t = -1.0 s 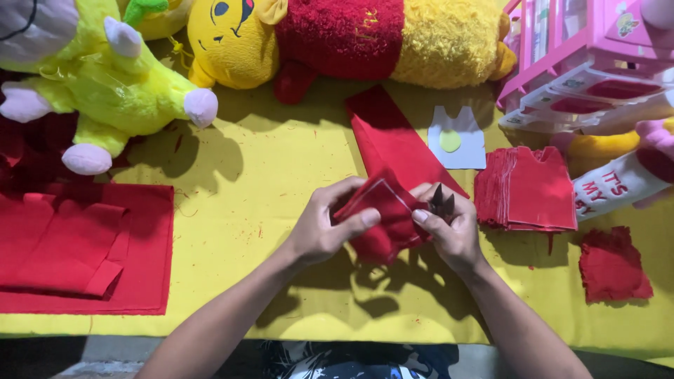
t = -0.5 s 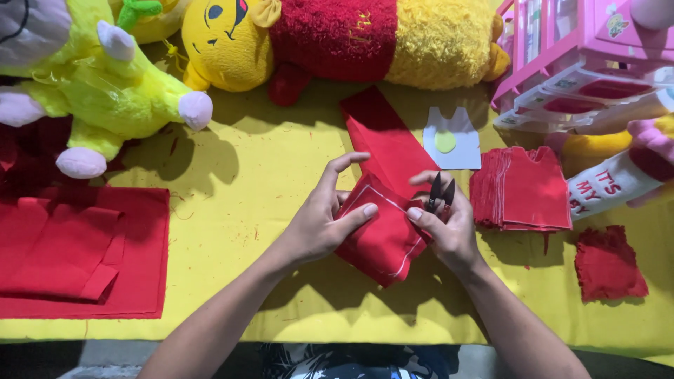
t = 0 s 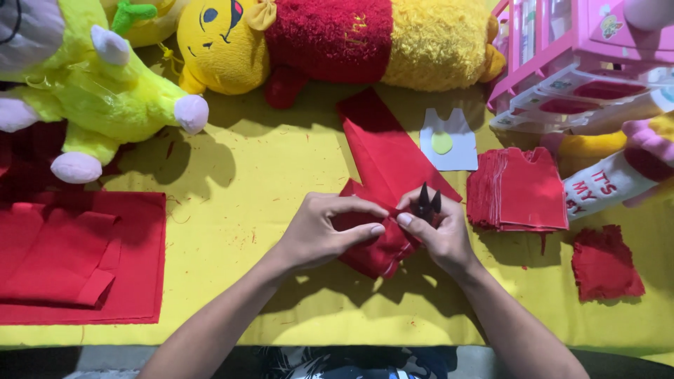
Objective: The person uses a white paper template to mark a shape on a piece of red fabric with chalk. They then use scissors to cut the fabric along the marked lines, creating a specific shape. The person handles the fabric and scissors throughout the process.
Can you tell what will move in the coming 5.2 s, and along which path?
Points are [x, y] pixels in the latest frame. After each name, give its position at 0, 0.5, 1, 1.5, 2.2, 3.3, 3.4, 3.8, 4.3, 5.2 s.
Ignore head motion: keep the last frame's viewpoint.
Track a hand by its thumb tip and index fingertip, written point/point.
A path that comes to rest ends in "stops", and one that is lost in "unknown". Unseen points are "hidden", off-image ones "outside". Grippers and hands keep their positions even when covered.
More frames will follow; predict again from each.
chalk-marked red fabric piece: [377, 234] [378, 232] [374, 231] [368, 229] [358, 225] [364, 227] [363, 227] [366, 229] stops
black thread snips: [428, 207] [428, 206] [427, 206] [438, 200] [403, 218] [410, 213] stops
left hand: [383, 231]/[388, 214] [373, 229]/[385, 217] [374, 225]/[382, 216] [369, 218]/[379, 208] [363, 211]/[376, 201] [378, 213]/[383, 197] [378, 214]/[383, 196] [383, 216]/[385, 197] stops
right hand: [395, 218]/[397, 207] [399, 212]/[399, 205] [398, 211]/[398, 206] [430, 199]/[417, 181] [391, 226]/[384, 205] [398, 215]/[388, 203] stops

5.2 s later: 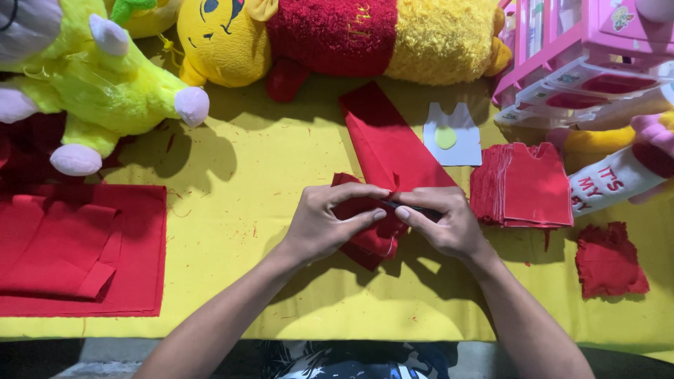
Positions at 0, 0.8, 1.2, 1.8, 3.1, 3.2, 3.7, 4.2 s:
black thread snips: [413, 210] [413, 210] [413, 210] [414, 211] [418, 214] [418, 214] [422, 216] [428, 212]
right hand: [396, 207]/[386, 199] [394, 208]/[383, 202] [395, 208]/[386, 205] [393, 208]/[392, 220] [392, 210]/[400, 228] [391, 208]/[399, 228] [393, 208]/[404, 229] [399, 205]/[415, 226]

